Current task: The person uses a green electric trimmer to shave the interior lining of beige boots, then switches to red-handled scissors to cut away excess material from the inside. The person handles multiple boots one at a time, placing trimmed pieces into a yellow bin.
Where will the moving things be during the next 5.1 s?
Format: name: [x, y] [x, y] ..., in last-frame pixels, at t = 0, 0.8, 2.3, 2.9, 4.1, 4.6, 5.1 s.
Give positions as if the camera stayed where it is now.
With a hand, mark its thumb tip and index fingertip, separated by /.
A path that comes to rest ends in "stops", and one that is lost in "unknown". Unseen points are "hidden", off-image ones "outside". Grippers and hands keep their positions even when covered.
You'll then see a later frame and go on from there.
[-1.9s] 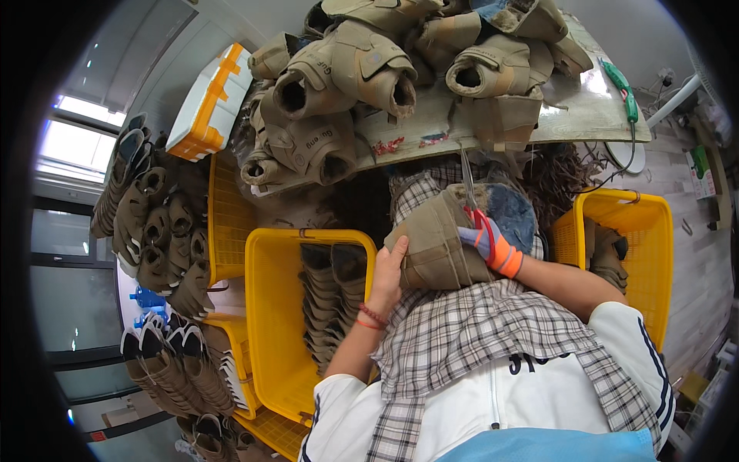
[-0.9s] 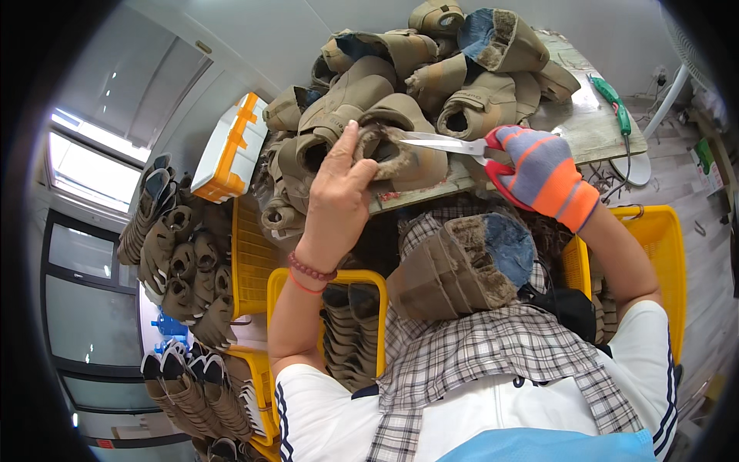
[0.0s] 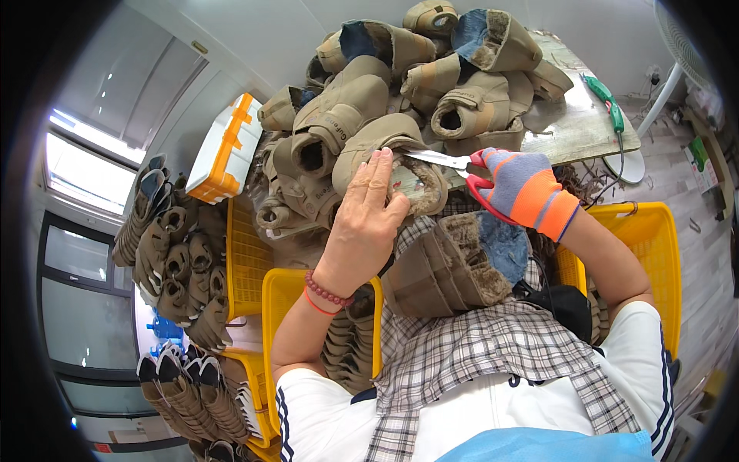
red-handled scissors: [461, 164] [487, 202] [474, 218] [477, 230] [443, 183] [424, 187] [466, 173]
beige fur-lined boot upper: [390, 164] [397, 214] [442, 233] [504, 254] hidden hidden hidden
beige fur-lined boot upper: [338, 115] [338, 115] [338, 115] [338, 115] [324, 166] [323, 183] [326, 187]
left hand: [394, 203]/[393, 202] [311, 242]/[322, 230] [399, 262]/[406, 244] [381, 273]/[401, 266] [361, 208]/[366, 200] [372, 225]/[374, 220] [355, 223]/[358, 221]
right hand: [477, 177]/[483, 161] [503, 219]/[504, 190] [442, 256]/[448, 229] [464, 259]/[455, 240] [453, 203]/[461, 178] [434, 204]/[444, 180] [458, 210]/[477, 174]

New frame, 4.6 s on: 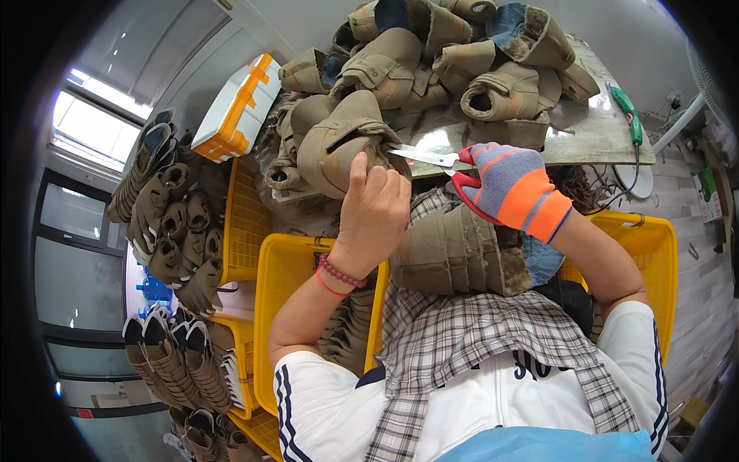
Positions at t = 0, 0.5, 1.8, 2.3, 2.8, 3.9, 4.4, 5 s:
red-handled scissors: [450, 161] [494, 154] [449, 246] [461, 235] [569, 194] [624, 193] [624, 201] [526, 209]
nested stack of beige boot uppers: [464, 254] [464, 254] [464, 254] [464, 254] [464, 254] [464, 254] [464, 254] [478, 248]
beige fur-lined boot upper: [346, 143] [351, 146] [423, 251] [428, 252] [522, 218] [582, 219] [582, 225] [535, 243]
left hand: [394, 192]/[396, 188] [377, 187]/[382, 185] [353, 244]/[367, 242] [354, 243]/[365, 243] [403, 205]/[412, 199] [475, 219]/[479, 212] [514, 183]/[515, 184] [455, 234]/[448, 218]
right hand: [459, 180]/[471, 158] [483, 189]/[503, 157] [481, 253]/[477, 231] [482, 233]/[479, 219] [533, 215]/[541, 194] [608, 206]/[589, 187] [610, 216]/[594, 199] [502, 238]/[500, 223]

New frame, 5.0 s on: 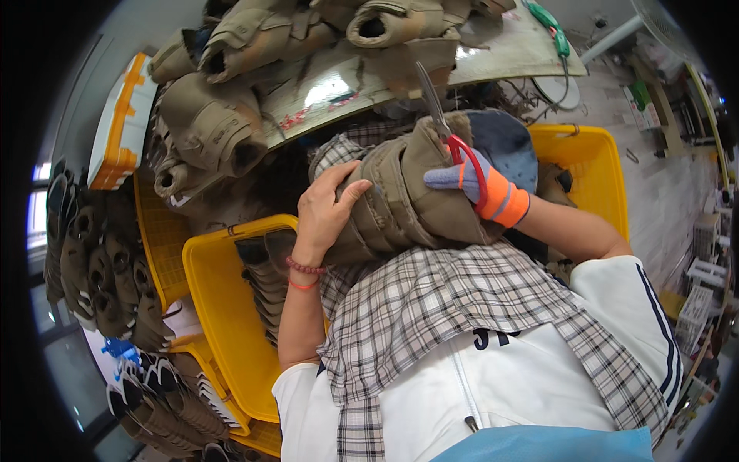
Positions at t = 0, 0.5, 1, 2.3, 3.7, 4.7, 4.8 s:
red-handled scissors: [448, 136] [461, 148] [499, 132] [323, 214] [332, 247] [523, 139] [486, 134]
nested stack of beige boot uppers: [398, 196] [391, 197] [430, 147] [430, 147] [430, 147] [390, 194] [399, 190]
beige fur-lined boot upper: [214, 125] [214, 125] [201, 150] [328, 256] [319, 256] [511, 162] [485, 169]
left hand: [368, 183]/[356, 167] [237, 157]/[217, 126] [161, 215]/[167, 186] [286, 292]/[290, 280] [297, 297]/[289, 278] [282, 258]/[300, 252] [296, 248]/[311, 237]
right hand: [425, 175]/[419, 158] [460, 164]/[456, 170] [476, 136]/[477, 112] [356, 192]/[342, 167] [370, 233]/[355, 214] [506, 167]/[514, 145] [473, 177]/[474, 153]

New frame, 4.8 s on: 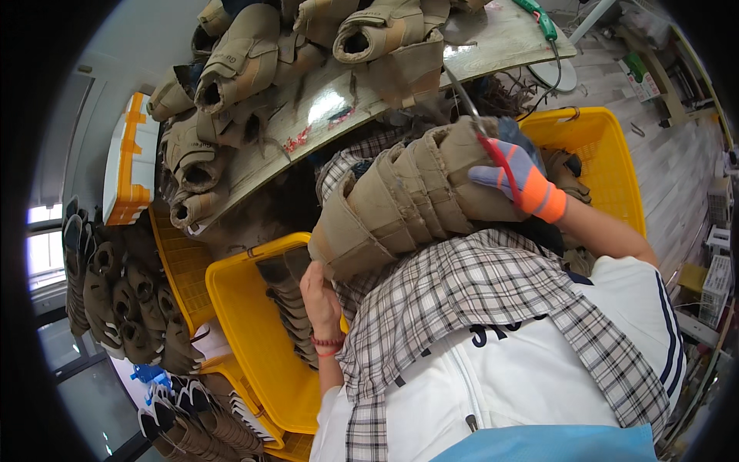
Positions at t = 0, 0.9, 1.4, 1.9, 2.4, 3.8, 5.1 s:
red-handled scissors: [480, 133] [459, 160] [497, 141] [419, 151] [349, 189] [397, 117] [471, 147]
nested stack of beige boot uppers: [404, 199] [400, 196] [405, 193] [434, 208] [434, 208] [434, 208] [395, 197]
beige fur-lined boot upper: [238, 58] [238, 58] [191, 72] [325, 212] [332, 235] [378, 137] [471, 160]
left hand: [312, 265]/[325, 253] [292, 241]/[295, 253] [161, 85]/[166, 83] [254, 274]/[268, 254] [280, 289]/[290, 274] [308, 176]/[326, 146] [241, 246]/[241, 250]
right hand: [474, 177]/[472, 153] [451, 177]/[452, 182] [495, 158]/[479, 162] [443, 161]/[429, 128] [372, 178]/[362, 157] [363, 195]/[361, 146] [469, 159]/[460, 161]

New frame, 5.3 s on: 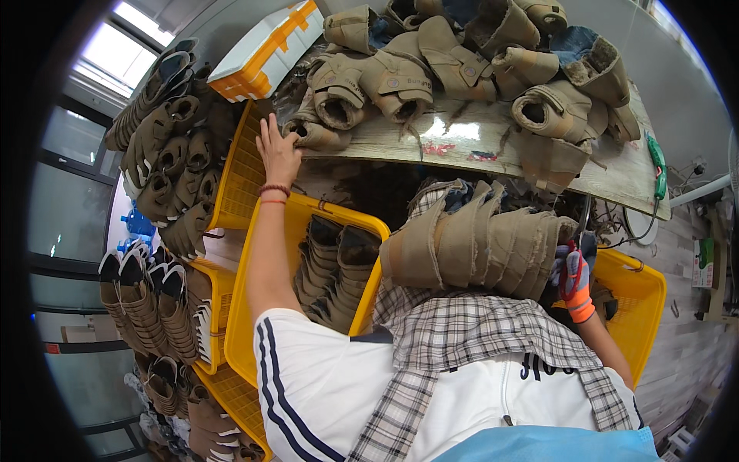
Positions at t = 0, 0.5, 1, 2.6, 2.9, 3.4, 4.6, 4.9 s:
red-handled scissors: [578, 245] [580, 225] [468, 209] [449, 204] [449, 233] [438, 242] [598, 259] [575, 253]
nested stack of beige boot uppers: [479, 245] [474, 250] [531, 281] [531, 281] [531, 281] [531, 281] [480, 250] [491, 250]
beige fur-lined boot upper: [314, 135] [323, 164] [429, 226] [417, 233] [408, 231] [408, 232] [582, 272] [567, 270]
left hand: [298, 145]/[295, 136] [239, 176]/[256, 167] [343, 223]/[361, 219] [345, 249]/[363, 242] [346, 254]/[357, 253] [346, 251]/[361, 246] [363, 248]/[377, 248] [375, 259]/[378, 257]
right hand: [573, 253]/[558, 251] [569, 244]/[573, 221] [492, 218]/[498, 193] [467, 218]/[476, 194] [479, 234]/[480, 203] [465, 237]/[465, 210] [575, 275]/[583, 256] [553, 265]/[552, 240]

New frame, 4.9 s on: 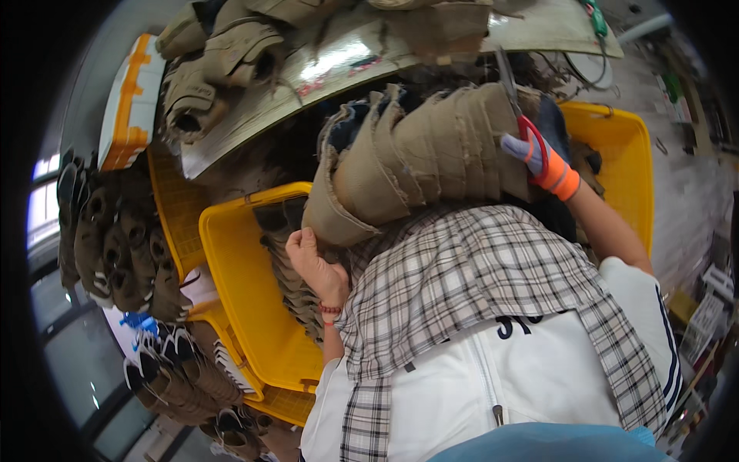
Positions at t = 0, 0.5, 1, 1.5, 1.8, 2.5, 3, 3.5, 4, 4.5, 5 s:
red-handled scissors: [521, 119] [504, 122] [488, 120] [521, 120] [548, 120] [460, 51] [314, 145] [324, 146] [389, 42] [566, 126] [529, 134]
nested stack of beige boot uppers: [421, 156] [421, 156] [417, 162] [416, 159] [433, 147] [386, 180] [386, 180] [386, 180] [386, 180] [424, 178] [443, 158]
beige fur-lined boot upper: outside outside outside outside outside [277, 95] [282, 156] [291, 150] [362, 72] [544, 138] [547, 135]
left hand: [303, 233]/[308, 227] [327, 180]/[331, 166] [314, 203]/[328, 185] [318, 81]/[314, 70] outside [217, 182]/[231, 155] [251, 229]/[258, 207] [255, 225]/[262, 204] [288, 125]/[300, 92] [477, 159]/[482, 145] [415, 40]/[407, 18]
right hand: [500, 144]/[487, 115] [483, 171]/[464, 126] [478, 154]/[453, 124] [528, 147]/[499, 138] [548, 135]/[522, 130] [480, 70]/[477, 36] [341, 118]/[346, 98] [359, 117]/[341, 96] [406, 102]/[392, 44] [549, 156]/[547, 127] [520, 154]/[522, 151]

